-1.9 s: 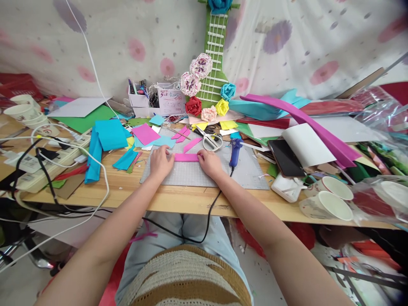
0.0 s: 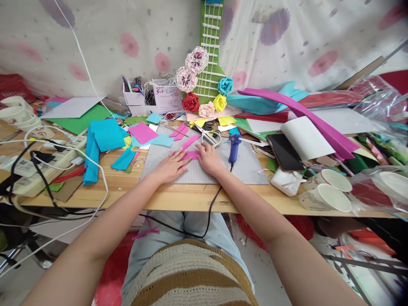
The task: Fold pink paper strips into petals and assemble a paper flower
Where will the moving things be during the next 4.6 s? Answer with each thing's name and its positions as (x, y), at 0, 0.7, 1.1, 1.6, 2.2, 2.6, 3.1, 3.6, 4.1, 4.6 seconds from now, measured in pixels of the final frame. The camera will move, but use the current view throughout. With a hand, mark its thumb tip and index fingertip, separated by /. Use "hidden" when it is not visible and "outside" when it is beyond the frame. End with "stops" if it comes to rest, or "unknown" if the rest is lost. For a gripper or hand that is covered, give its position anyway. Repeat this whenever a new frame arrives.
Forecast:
left hand: (188, 167)/(192, 157) (177, 163)/(184, 156) (186, 168)/(191, 159) (185, 163)/(191, 156) (181, 144)/(184, 144) (184, 152)/(185, 154) (191, 157)/(186, 159) (189, 157)/(186, 157) (193, 155)/(185, 151) (188, 148)/(184, 149)
right hand: (199, 155)/(196, 145) (199, 155)/(196, 145) (193, 156)/(196, 145) (206, 153)/(201, 146) (196, 158)/(195, 155) (197, 157)/(195, 154) (197, 153)/(195, 155) (196, 154)/(193, 146) (195, 159)/(193, 150) (196, 157)/(190, 155)

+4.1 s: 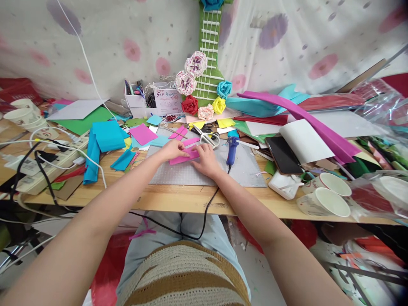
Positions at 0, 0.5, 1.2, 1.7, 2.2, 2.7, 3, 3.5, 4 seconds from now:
left hand: (191, 157)/(183, 153) (186, 150)/(182, 150) (179, 168)/(181, 165) (180, 168)/(181, 166) (179, 168)/(181, 166) (184, 166)/(181, 164) (184, 167)/(183, 163) stops
right hand: (192, 161)/(191, 151) (194, 159)/(187, 156) (186, 168)/(186, 166) (185, 166)/(186, 166) (187, 165)/(189, 166) (186, 165)/(189, 165) (185, 165)/(187, 158) (191, 164)/(193, 150) (188, 166)/(190, 149)

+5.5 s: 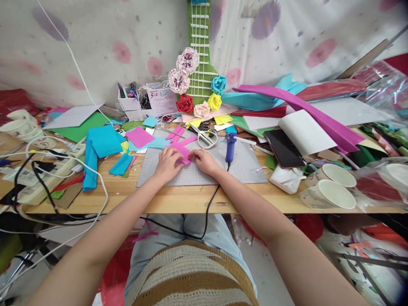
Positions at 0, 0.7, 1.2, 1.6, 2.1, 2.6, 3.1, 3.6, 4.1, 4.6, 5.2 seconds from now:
left hand: (183, 163)/(184, 160) (184, 159)/(180, 162) (184, 158)/(180, 161) (184, 158)/(180, 161) (183, 159)/(178, 156) (178, 161)/(175, 155) (178, 161)/(173, 154) (182, 160)/(176, 162) (181, 161)/(176, 163) (179, 163)/(175, 161) (182, 162)/(174, 156)
right hand: (198, 158)/(187, 157) (187, 161)/(189, 161) (190, 161)/(189, 161) (187, 162)/(189, 160) (188, 160)/(189, 160) (188, 161)/(189, 159) (189, 161)/(189, 160) (192, 159)/(189, 159) (184, 162)/(189, 159) (190, 161)/(189, 159) (190, 161)/(189, 159)

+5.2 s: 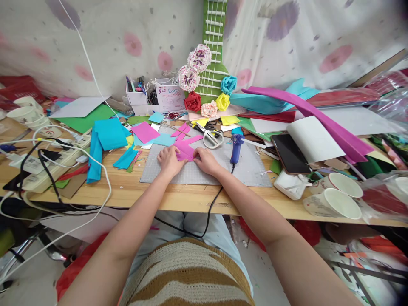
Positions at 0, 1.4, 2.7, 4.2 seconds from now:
pink paper piece: (184, 151) (184, 160) (187, 158) (189, 156)
left hand: (186, 160)/(179, 153) (176, 151)/(175, 145) (181, 159)/(180, 153) (188, 164)/(186, 163)

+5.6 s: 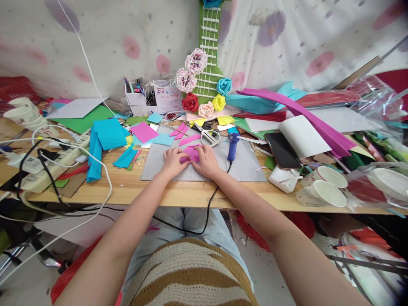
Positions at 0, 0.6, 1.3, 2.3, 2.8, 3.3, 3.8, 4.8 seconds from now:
left hand: (190, 162)/(189, 159) (193, 162)/(190, 159) (190, 154)/(184, 142) (187, 163)/(187, 158) (188, 157)/(186, 160) (188, 158)/(183, 159) (188, 156)/(183, 159) (189, 157)/(185, 152)
right hand: (192, 161)/(193, 149) (197, 160)/(197, 146) (203, 155)/(201, 144) (193, 160)/(192, 160) (193, 162)/(192, 156) (194, 159)/(192, 156) stops

